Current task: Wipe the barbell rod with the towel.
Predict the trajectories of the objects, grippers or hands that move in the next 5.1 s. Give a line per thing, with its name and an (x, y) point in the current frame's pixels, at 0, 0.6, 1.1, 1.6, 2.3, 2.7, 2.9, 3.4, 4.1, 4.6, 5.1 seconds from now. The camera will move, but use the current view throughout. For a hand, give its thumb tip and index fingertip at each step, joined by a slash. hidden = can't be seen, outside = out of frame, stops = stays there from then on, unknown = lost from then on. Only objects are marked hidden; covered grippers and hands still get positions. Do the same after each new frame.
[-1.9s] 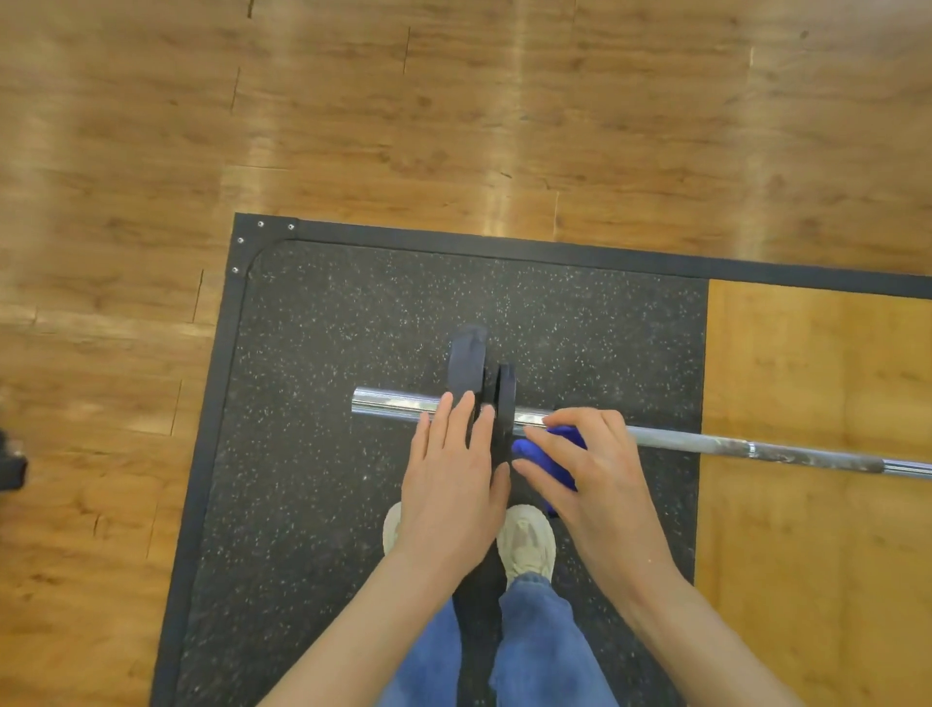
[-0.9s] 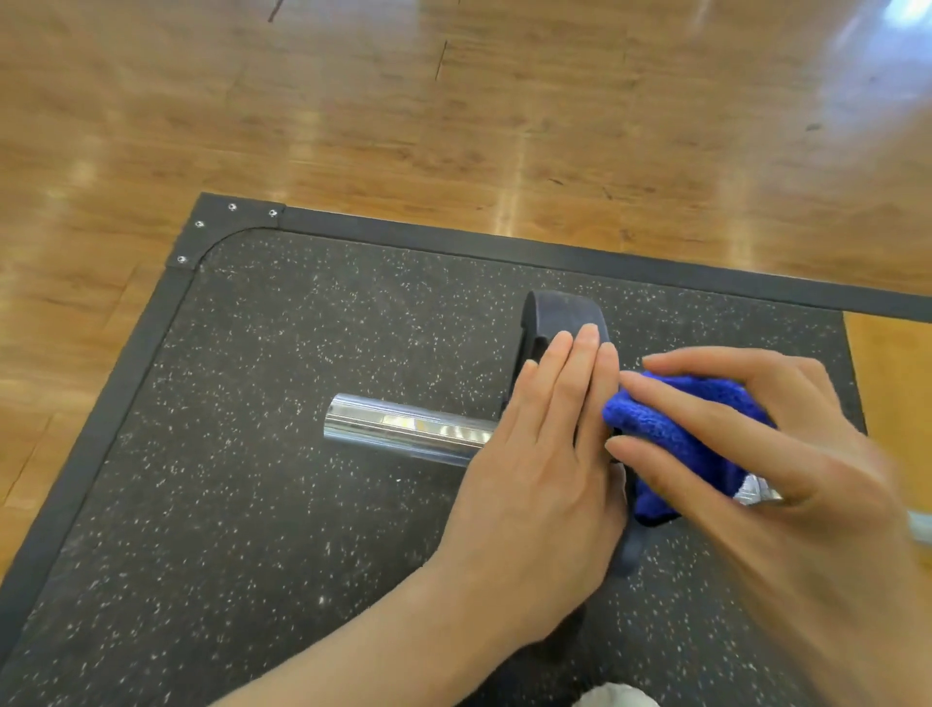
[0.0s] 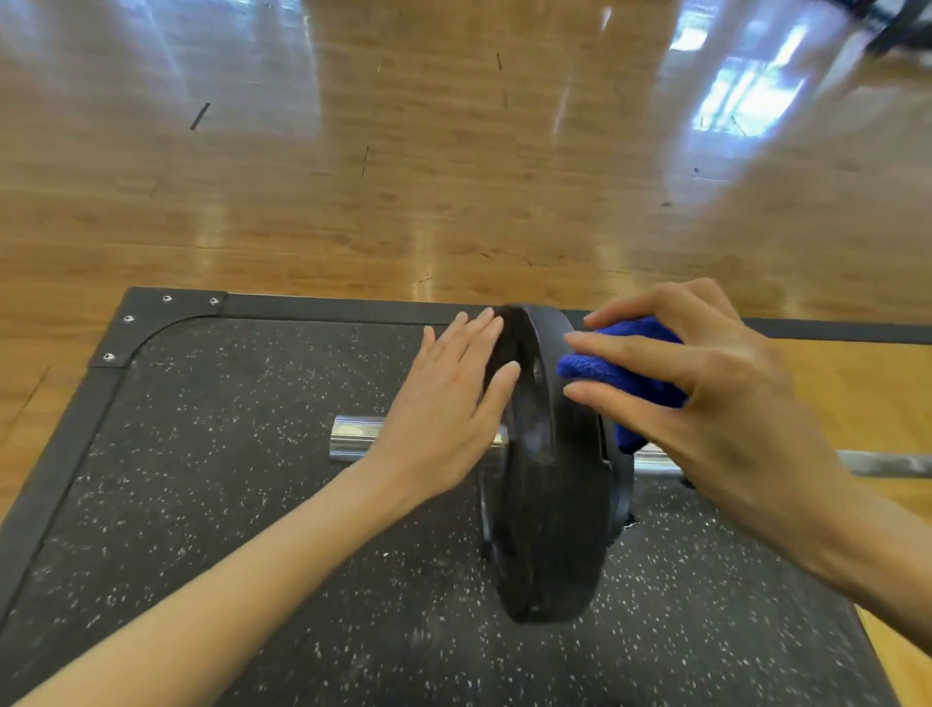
blue towel: (626, 372) (468, 450) (383, 437) (353, 438) (361, 450) (372, 465) (379, 484) (375, 480) (378, 415) (384, 393) (412, 347)
steel barbell with black weight plates: (561, 455) (561, 455) (561, 455) (561, 455) (547, 472) (549, 493) (546, 507) (550, 501) (544, 437) (545, 420) (539, 367)
left hand: (512, 358)/(499, 312) (372, 427)/(365, 373) (327, 482)/(328, 422) (304, 503)/(315, 442) (313, 496)/(323, 445) (305, 527)/(317, 471) (305, 549)/(314, 488) (316, 551)/(317, 486) (336, 454)/(329, 399) (339, 417)/(336, 370) (340, 379)/(345, 342)
right hand: (570, 381)/(570, 336) (423, 479)/(424, 444) (366, 449)/(373, 416) (334, 455)/(337, 418) (347, 458)/(341, 447) (351, 454)/(347, 478) (341, 485)/(340, 478) (350, 482)/(356, 451) (353, 423)/(355, 392) (364, 415)/(364, 367) (393, 352)/(405, 320)

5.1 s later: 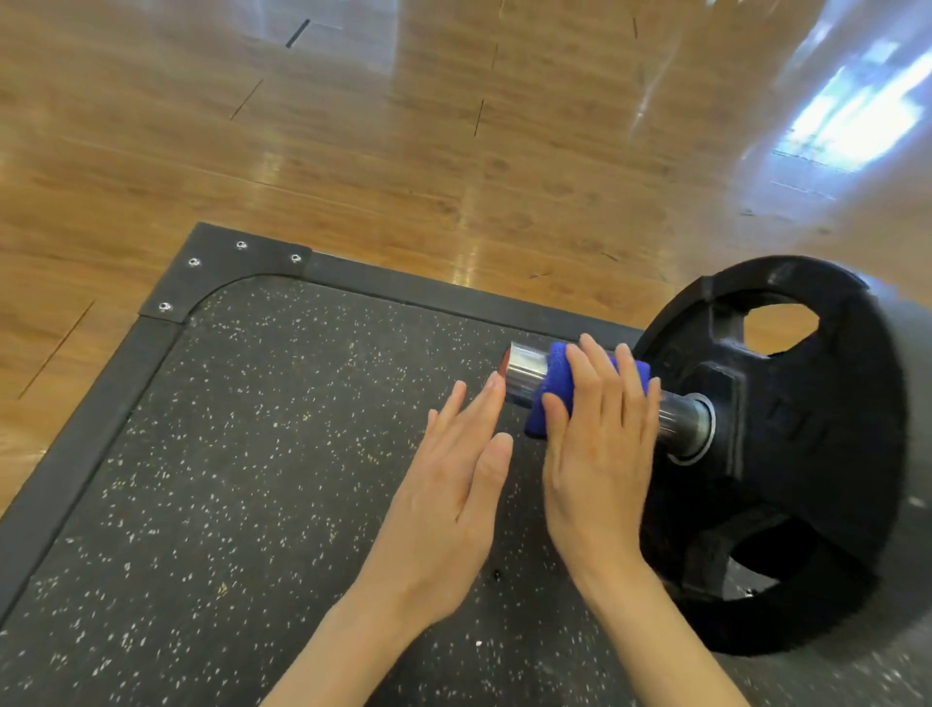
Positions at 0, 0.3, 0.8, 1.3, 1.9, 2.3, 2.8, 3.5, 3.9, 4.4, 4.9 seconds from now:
blue towel: (582, 386) (575, 346) (578, 324) (558, 314) (566, 327) (564, 353) (533, 381) (507, 453) (612, 542) (635, 591) (652, 638)
steel barbell with black weight plates: (735, 440) (735, 406) (728, 376) (731, 374) (735, 385) (745, 415) (754, 462) (752, 547) (759, 592) (796, 652) (802, 699)
left hand: (510, 433)/(505, 368) (509, 379)/(516, 323) (509, 327)/(529, 291) (495, 331)/(522, 288) (519, 335)/(526, 285) (520, 381)/(521, 318) (508, 452)/(510, 376) (486, 581)/(490, 482) (505, 576)/(517, 475) (541, 623)/(551, 516) (587, 666)/(566, 566)
right hand: (557, 390)/(574, 344) (543, 356)/(562, 305) (554, 342)/(576, 279) (540, 340)/(559, 273) (557, 304)/(540, 310) (554, 327)/(533, 328) (532, 352)/(541, 376) (496, 416)/(498, 449) (597, 514)/(568, 496) (625, 570)/(605, 534) (614, 659)/(617, 585)

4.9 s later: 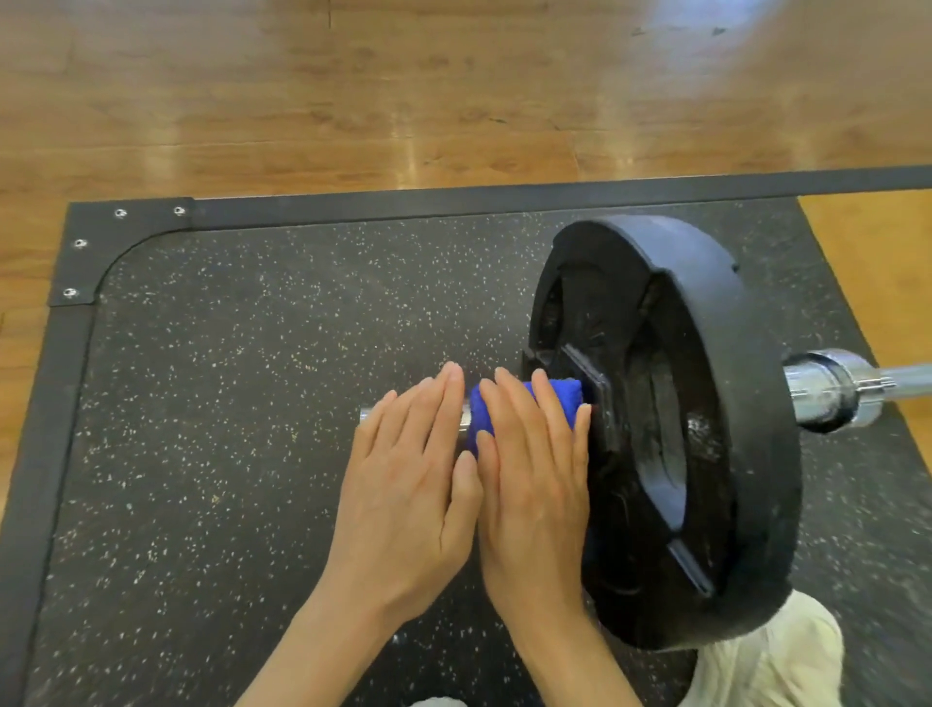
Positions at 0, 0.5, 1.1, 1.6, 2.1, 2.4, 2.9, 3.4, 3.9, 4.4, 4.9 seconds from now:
blue towel: (524, 411) (529, 446) (537, 524) (549, 562) (529, 581) (540, 589) (518, 567) (502, 475) (507, 364) (515, 323) (509, 253)
steel barbell with black weight plates: (663, 426) (684, 480) (690, 543) (699, 582) (699, 612) (698, 615) (686, 588) (663, 499) (640, 386) (636, 322) (630, 258)
left hand: (462, 436)/(456, 384) (440, 500)/(439, 426) (433, 598)/(427, 486) (457, 686)/(448, 564) (436, 608)/(439, 532) (429, 608)/(429, 527) (429, 569)/(439, 512) (412, 445)/(431, 408) (431, 399)/(430, 350) (421, 318)/(429, 284) (420, 235)/(429, 227)
right hand: (493, 432)/(496, 385) (505, 434)/(500, 413) (485, 534)/(481, 496) (529, 556)/(510, 541) (507, 590)/(491, 572) (519, 543)/(514, 592) (507, 561)/(491, 566) (472, 488)/(467, 450) (479, 381)/(478, 341) (502, 332)/(510, 284) (480, 266)/(493, 218)

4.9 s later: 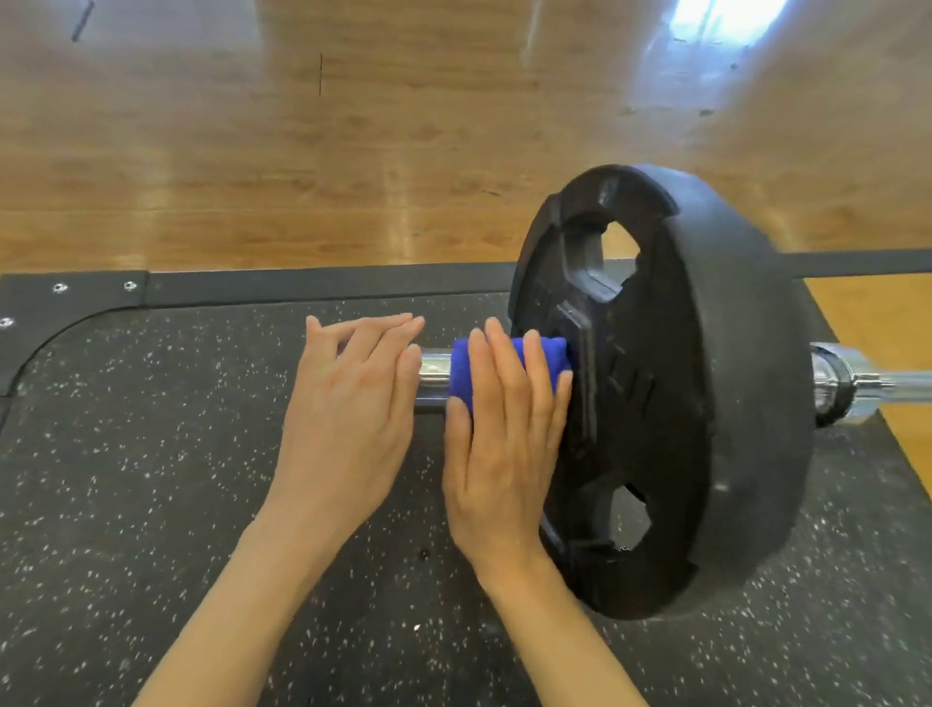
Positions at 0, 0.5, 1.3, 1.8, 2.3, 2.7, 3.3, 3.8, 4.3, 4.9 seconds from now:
blue towel: (507, 369) (495, 288) (503, 261) (487, 223) (496, 239) (493, 228) (482, 277) (478, 282) (451, 295) outside
steel barbell with black weight plates: (655, 385) (641, 313) (632, 287) (616, 249) (617, 246) (619, 253) (629, 314) (622, 322) stops
left hand: (399, 348)/(412, 327) (406, 259)/(416, 260) (408, 225)/(413, 226) (416, 177)/(420, 196) (416, 165)/(423, 189) (416, 182)/(417, 199) (408, 258)/(410, 242) (395, 308)/(381, 258) (390, 323)/(357, 235) (659, 231)/(627, 83)
right hand: (471, 385)/(487, 325) (477, 280)/(494, 240) (470, 286)/(478, 230) (446, 241)/(464, 188) (470, 271)/(503, 218) (458, 238)/(481, 196) (456, 274)/(466, 256) (454, 298)/(454, 272) (475, 338)/(421, 277) outside/(931, 166)

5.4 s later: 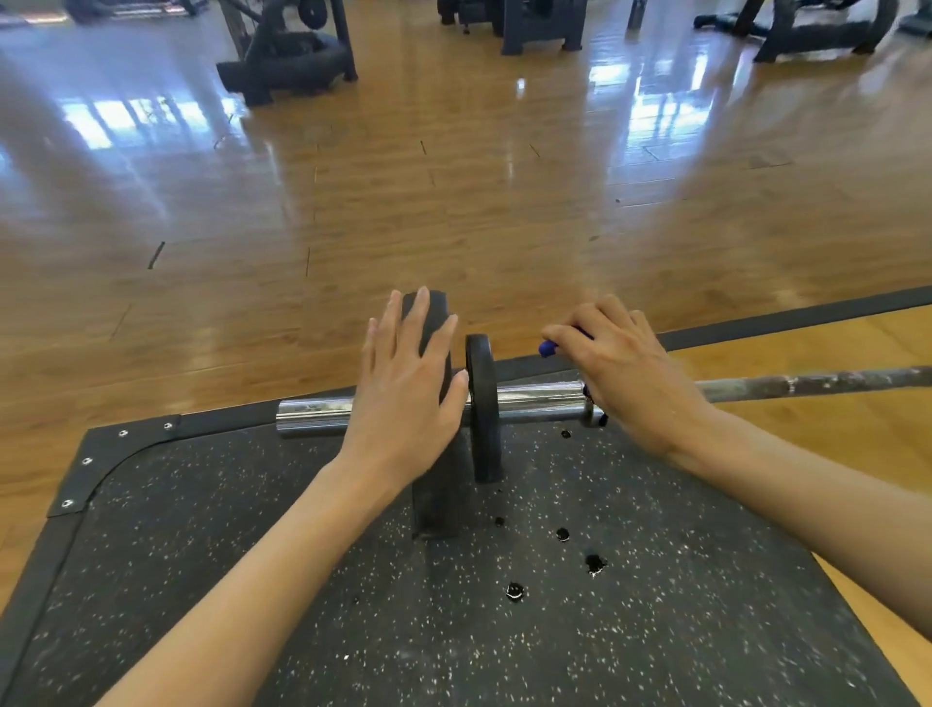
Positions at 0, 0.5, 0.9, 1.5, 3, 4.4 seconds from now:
blue towel: (571, 344) (539, 367) (536, 389) (549, 423) (535, 440) (519, 447)
steel barbell with black weight plates: (466, 408) (466, 408) (452, 411) (456, 437) (450, 456) (441, 459)
left hand: (462, 362)/(452, 301) (456, 348)/(452, 305) (446, 360)/(440, 308) (445, 435)/(445, 363) (454, 380)/(444, 334) (459, 397)/(447, 347)
right hand: (604, 373)/(556, 340) (562, 398)/(533, 359) (515, 404)/(507, 384) (537, 447)/(520, 404) (493, 448)/(494, 420) (514, 412)/(513, 442)

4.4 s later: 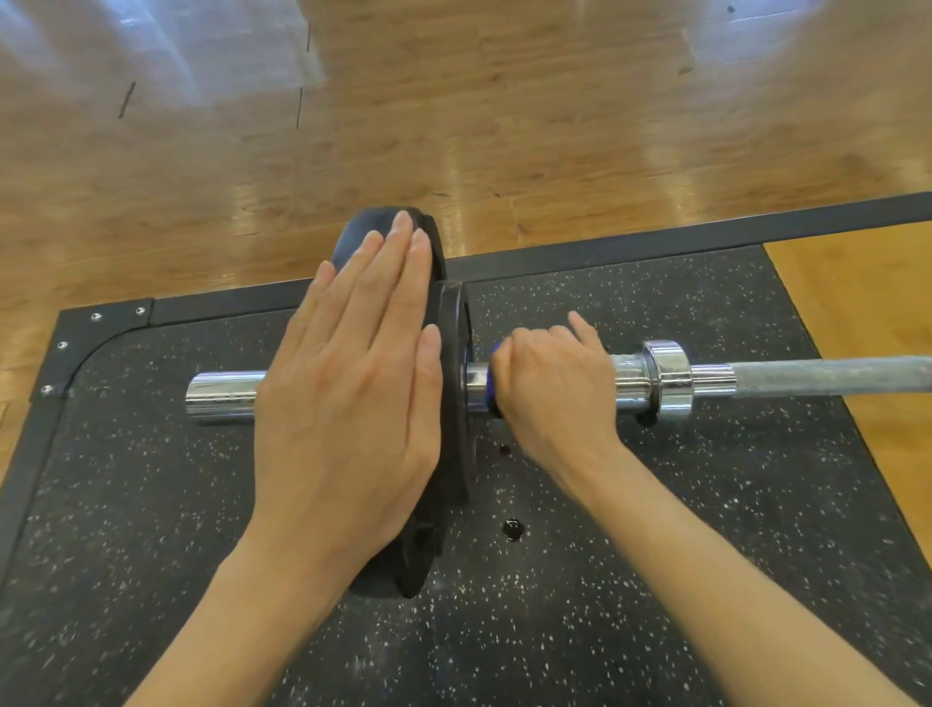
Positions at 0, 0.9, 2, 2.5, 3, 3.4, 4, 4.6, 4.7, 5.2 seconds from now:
blue towel: (530, 376) (515, 431) (527, 526) (524, 565) (539, 579) (533, 532) (525, 483) (529, 427) (519, 418) (565, 376)
steel barbell with black weight plates: (415, 391) (411, 482) (399, 622) (411, 647) (413, 649) (416, 612) (411, 542) (413, 459) (414, 444) (411, 391)
left hand: (417, 316)/(407, 225) (421, 482)/(395, 361) outside/(387, 567) (441, 698)/(387, 522) outside/(411, 585) (445, 623)/(406, 470) (438, 590)/(383, 456) (431, 337)/(394, 243) (396, 302)/(370, 207) (392, 288)/(377, 204)
right hand: (527, 329)/(523, 368) (489, 428)/(489, 439) (492, 542)/(486, 533) (507, 555)/(498, 568) (529, 548)/(518, 580) (505, 538)/(497, 529) (511, 453)/(500, 463) (500, 453)/(485, 397) (490, 409)/(483, 360) (544, 356)/(545, 327)

